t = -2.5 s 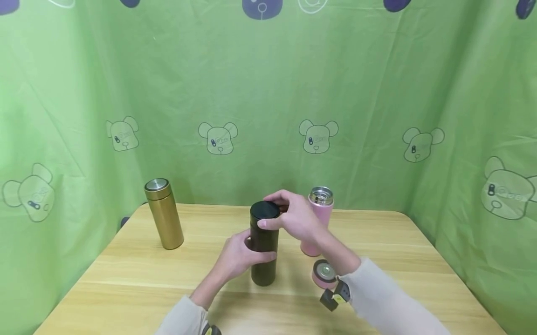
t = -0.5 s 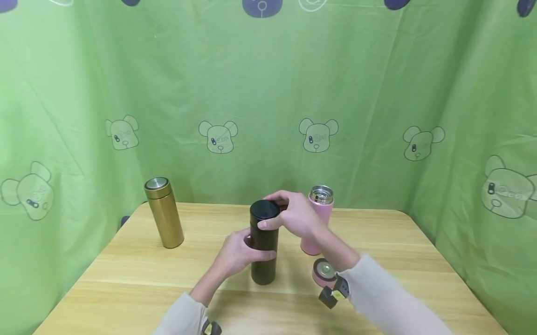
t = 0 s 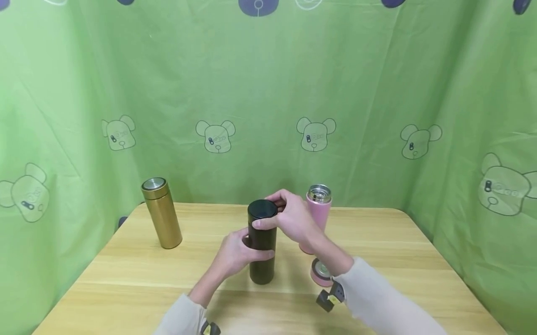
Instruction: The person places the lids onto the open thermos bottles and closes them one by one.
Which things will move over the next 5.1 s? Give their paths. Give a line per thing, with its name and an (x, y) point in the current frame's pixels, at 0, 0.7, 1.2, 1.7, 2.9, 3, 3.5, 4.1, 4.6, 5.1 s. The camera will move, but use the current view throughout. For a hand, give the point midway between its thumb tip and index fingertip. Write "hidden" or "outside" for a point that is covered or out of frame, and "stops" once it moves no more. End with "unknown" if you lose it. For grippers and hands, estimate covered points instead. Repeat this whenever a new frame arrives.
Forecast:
black thermos bottle: (262, 251) (262, 252) (262, 252) (261, 252) (262, 252) (261, 252) (261, 252) (248, 243) (208, 221) (203, 215)
black thermos lid: (262, 211) (262, 212) (262, 212) (262, 212) (261, 211) (261, 212) (261, 212) (247, 205) (203, 185) (197, 180)
left hand: (283, 244) (282, 244) (282, 245) (281, 244) (282, 245) (282, 245) (282, 244) (268, 234) (226, 212) (220, 206)
right hand: (273, 210) (274, 212) (271, 207) (269, 210) (270, 211) (270, 211) (270, 211) (282, 214) (286, 225) (289, 232)

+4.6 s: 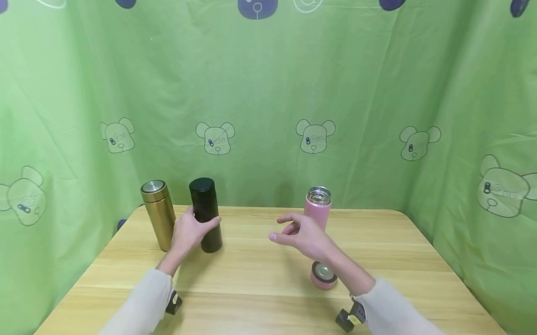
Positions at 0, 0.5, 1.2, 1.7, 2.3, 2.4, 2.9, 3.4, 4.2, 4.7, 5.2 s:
pink thermos lid with steel top: (324, 274) (324, 274) (324, 274) (324, 274) (324, 274) (324, 274) (322, 273) (321, 274) (322, 267) stops
left hand: (225, 214) (220, 209) (219, 213) (219, 242) (254, 245) (262, 245) (295, 253) (304, 255) (300, 244) (304, 229) (320, 213)
right hand: (286, 227) (288, 235) (293, 233) (303, 236) (320, 254) (321, 257) (323, 269) (327, 273) (327, 266) stops

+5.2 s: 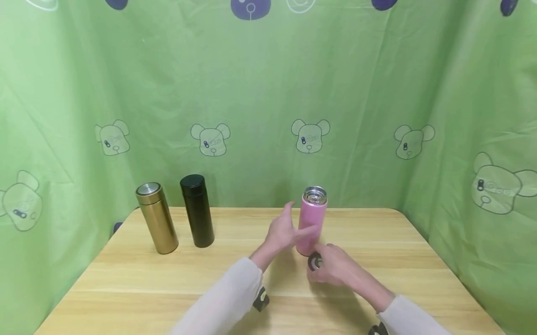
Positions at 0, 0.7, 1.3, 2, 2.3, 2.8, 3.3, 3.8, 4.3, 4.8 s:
pink thermos bottle: (311, 223) (311, 223) (308, 224) (288, 235) (281, 241) (278, 245) stops
pink thermos lid with steel top: (318, 265) (319, 265) (319, 265) (319, 263) (321, 263) (320, 263) (318, 254) (315, 236) (315, 221) (315, 217)
left hand: (316, 213) (330, 212) (327, 213) (308, 224) (302, 231) (297, 237) stops
right hand: (324, 263) (325, 262) (325, 263) (324, 263) (326, 263) (326, 263) (322, 254) (320, 235) (320, 217) (326, 210)

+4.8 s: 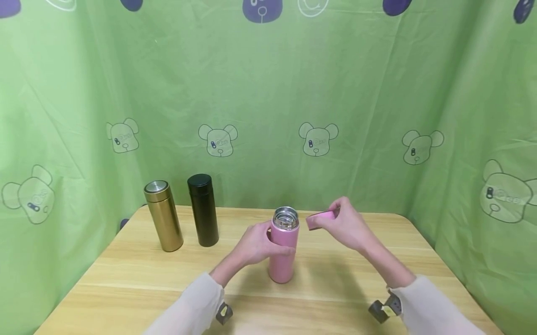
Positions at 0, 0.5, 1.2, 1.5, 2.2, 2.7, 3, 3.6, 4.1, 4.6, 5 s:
pink thermos lid with steel top: (321, 220) (320, 217) (310, 207) (299, 205) (286, 211) stops
right hand: (332, 214) (327, 212) (316, 202) (307, 202) (293, 208) stops

